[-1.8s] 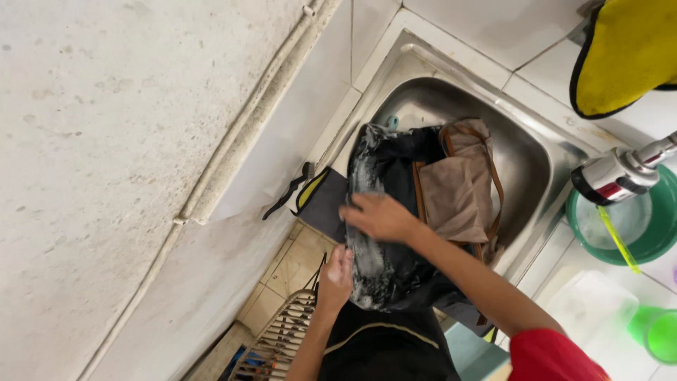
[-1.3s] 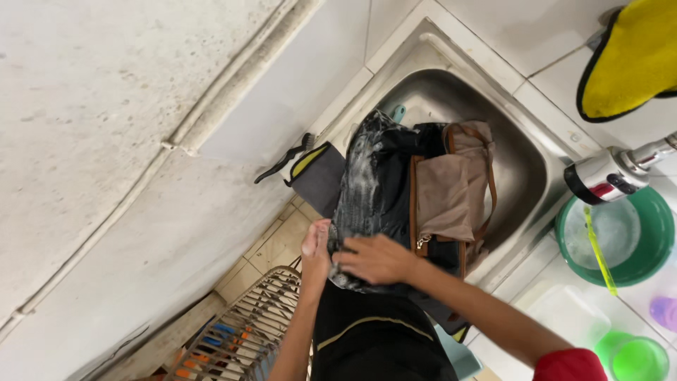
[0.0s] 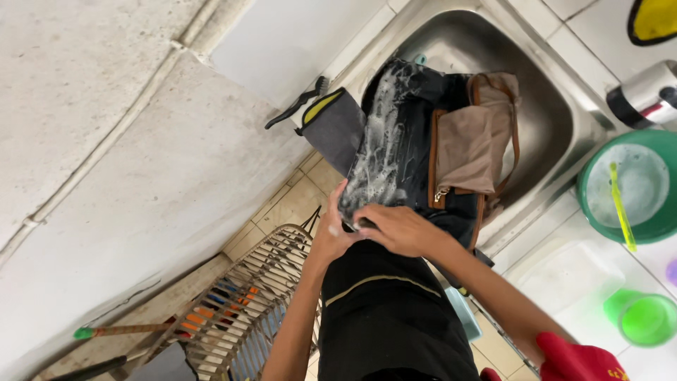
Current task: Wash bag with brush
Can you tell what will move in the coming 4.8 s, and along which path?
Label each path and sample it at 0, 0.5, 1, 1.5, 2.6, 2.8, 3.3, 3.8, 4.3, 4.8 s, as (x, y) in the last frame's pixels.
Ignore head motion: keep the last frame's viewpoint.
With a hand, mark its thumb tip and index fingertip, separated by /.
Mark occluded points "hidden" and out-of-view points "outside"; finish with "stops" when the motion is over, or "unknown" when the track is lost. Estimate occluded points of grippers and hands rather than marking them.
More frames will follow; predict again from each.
black and tan bag: (425, 153) (436, 165) (435, 161) (435, 158) (443, 148) (444, 145) (439, 143) stops
small dark scrub brush: (367, 223) (371, 228) (579, 285) (609, 290) (473, 190) (461, 216) (458, 228) (479, 208) (410, 209) (496, 229)
left hand: (370, 230)/(346, 180) (364, 204)/(364, 182) (385, 213)/(346, 166) (390, 245)/(398, 214) (421, 212)/(429, 182) (423, 205)/(431, 174) (410, 183)/(425, 163) (395, 155)/(405, 132) (391, 165)/(404, 143) (390, 166)/(400, 146)
right hand: (359, 232)/(358, 221) (368, 230)/(363, 221) (567, 282)/(590, 279) (597, 279)/(625, 275) (461, 186)/(470, 181) (449, 215)/(454, 206) (445, 224)/(449, 216) (460, 199)/(472, 201) (394, 209)/(396, 204) (480, 220)/(488, 220)

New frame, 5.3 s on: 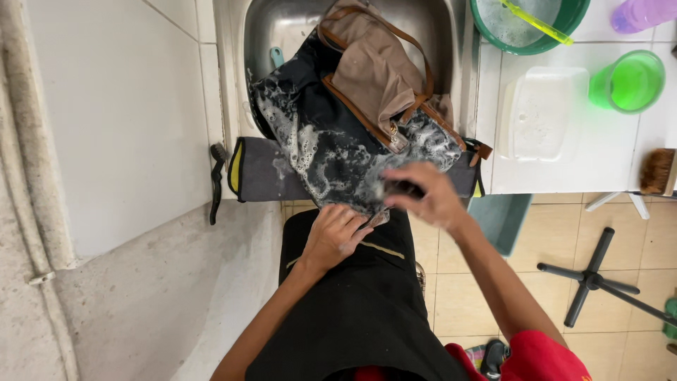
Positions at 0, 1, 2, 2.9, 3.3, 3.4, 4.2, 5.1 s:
black and tan bag: (349, 114) (349, 127) (353, 123) (356, 124) (347, 128) (351, 122) (353, 117) (358, 114)
small dark scrub brush: (403, 188) (426, 179) (471, 184) (416, 162) (405, 183) (342, 234) (323, 226) (499, 122)
left hand: (372, 230)/(365, 219) (380, 214)/(376, 195) (375, 227)/(387, 219) (357, 209)/(350, 204) (321, 214)/(325, 216) (311, 207)/(320, 204) (273, 214)/(310, 192) (387, 197)/(389, 163)
right hand: (384, 204)/(383, 176) (410, 188)/(410, 164) (456, 180)/(470, 163) (401, 170)/(398, 148) (389, 212)/(372, 188) (337, 250)/(320, 230) (316, 240)/(302, 221) (480, 120)/(497, 99)

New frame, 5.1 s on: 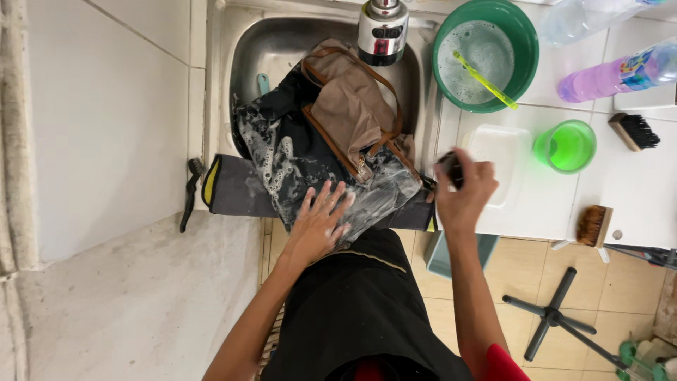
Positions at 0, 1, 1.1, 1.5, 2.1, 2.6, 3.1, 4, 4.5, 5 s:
black and tan bag: (331, 146) (327, 153) (324, 149) (325, 150) (325, 149) (327, 151) (318, 150) (329, 146) (304, 184) (301, 184)
small dark scrub brush: (452, 170) (320, 162) (260, 198) (294, 161) (251, 187) (256, 187) (293, 227) (330, 156) (492, 166) (502, 164)
left hand: (349, 224)/(354, 194) (276, 195)/(275, 187) (280, 199)/(270, 190) (279, 195)/(288, 200) (284, 202)/(283, 190) (279, 200)/(281, 186) (237, 203)/(281, 210) (283, 149)/(255, 125) (257, 230)/(225, 232) (234, 217)/(220, 210)
right hand: (437, 166)/(451, 151) (313, 165)/(314, 154) (282, 184)/(283, 172) (289, 167)/(287, 153) (244, 195)/(240, 182) (249, 191)/(248, 179) (291, 237)/(284, 223) (324, 165)/(329, 142) (478, 165)/(497, 150) (487, 161)/(510, 144)

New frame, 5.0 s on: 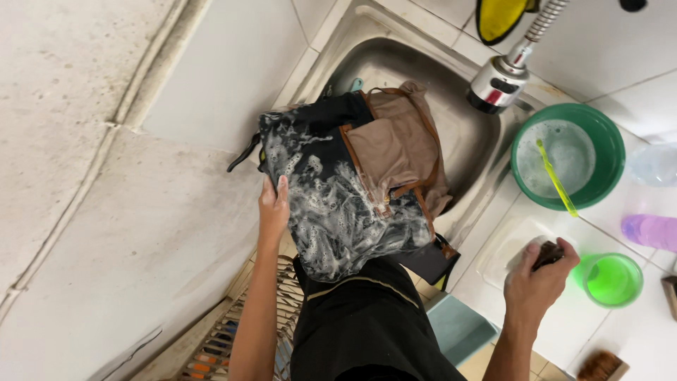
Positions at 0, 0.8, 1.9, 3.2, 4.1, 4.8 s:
small dark scrub brush: (546, 255) (250, 150) (311, 130) (339, 148) (357, 169) (323, 147)
left hand: (283, 179)/(274, 168) (292, 179)/(294, 195) (285, 172)/(279, 171) (280, 169)/(284, 178) (284, 167)/(288, 179) (268, 165)/(277, 180)
right hand: (533, 245)/(562, 241) (240, 150)/(245, 141) (301, 137)/(308, 130) (334, 147)/(338, 137) (352, 167)/(359, 164) (312, 146)/(321, 142)

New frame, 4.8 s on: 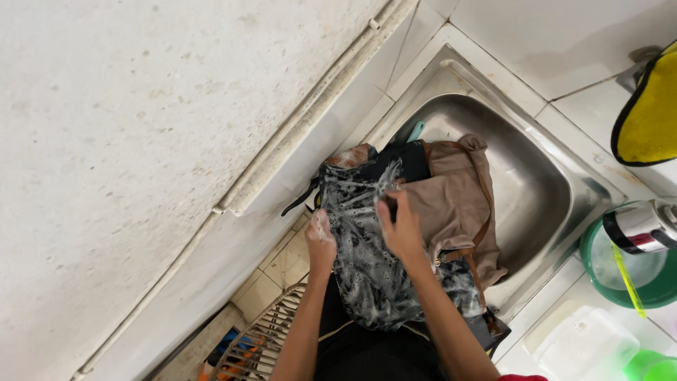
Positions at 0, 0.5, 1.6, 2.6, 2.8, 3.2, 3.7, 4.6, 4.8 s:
black and tan bag: (404, 230) (412, 226) (436, 234) (430, 266) (429, 268) (426, 257) (424, 259) (431, 258) (423, 259)
small dark scrub brush: (388, 206) (336, 172) (431, 221) (581, 323) (435, 245) (378, 200) (399, 208) (390, 200) (366, 220)
left hand: (323, 212)/(330, 228) (322, 221)/(331, 196) (385, 185)/(386, 191) (341, 283)/(341, 281) (336, 249)/(337, 220) (332, 241)/(343, 233) (341, 244)/(352, 207) (348, 231)/(340, 227) (339, 237)/(328, 221)
right hand: (378, 205)/(384, 198) (328, 171)/(333, 159) (421, 226)/(424, 212) (589, 313)/(609, 307) (443, 231)/(453, 222) (374, 195)/(380, 193) (391, 198)/(403, 194) (382, 200)/(396, 190) (354, 227)/(362, 213)

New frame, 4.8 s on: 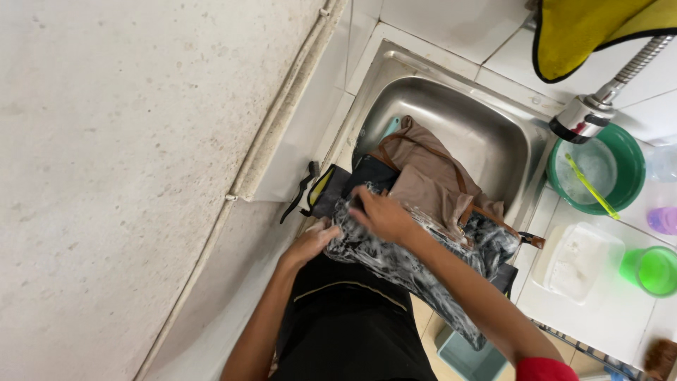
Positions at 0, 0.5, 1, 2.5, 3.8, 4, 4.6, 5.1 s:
black and tan bag: (420, 222) (416, 221) (416, 217) (414, 228) (443, 232) (439, 233) (411, 235) (409, 232)
small dark scrub brush: (360, 203) (332, 214) (344, 218) (388, 266) (503, 347) (525, 337) (400, 235) (385, 221)
left hand: (340, 222)/(325, 217) (337, 238)/(329, 218) (351, 257)/(340, 224) (315, 256)/(329, 236) (373, 268)/(379, 267) (361, 268)/(369, 269) (338, 245)/(339, 230) (348, 259)/(333, 229)
right hand: (350, 212)/(354, 199) (323, 224)/(323, 211) (339, 226)/(337, 209) (378, 281)/(369, 262) (494, 337)/(517, 338) (504, 324)/(528, 315) (401, 222)/(396, 203) (378, 237)/(378, 216)

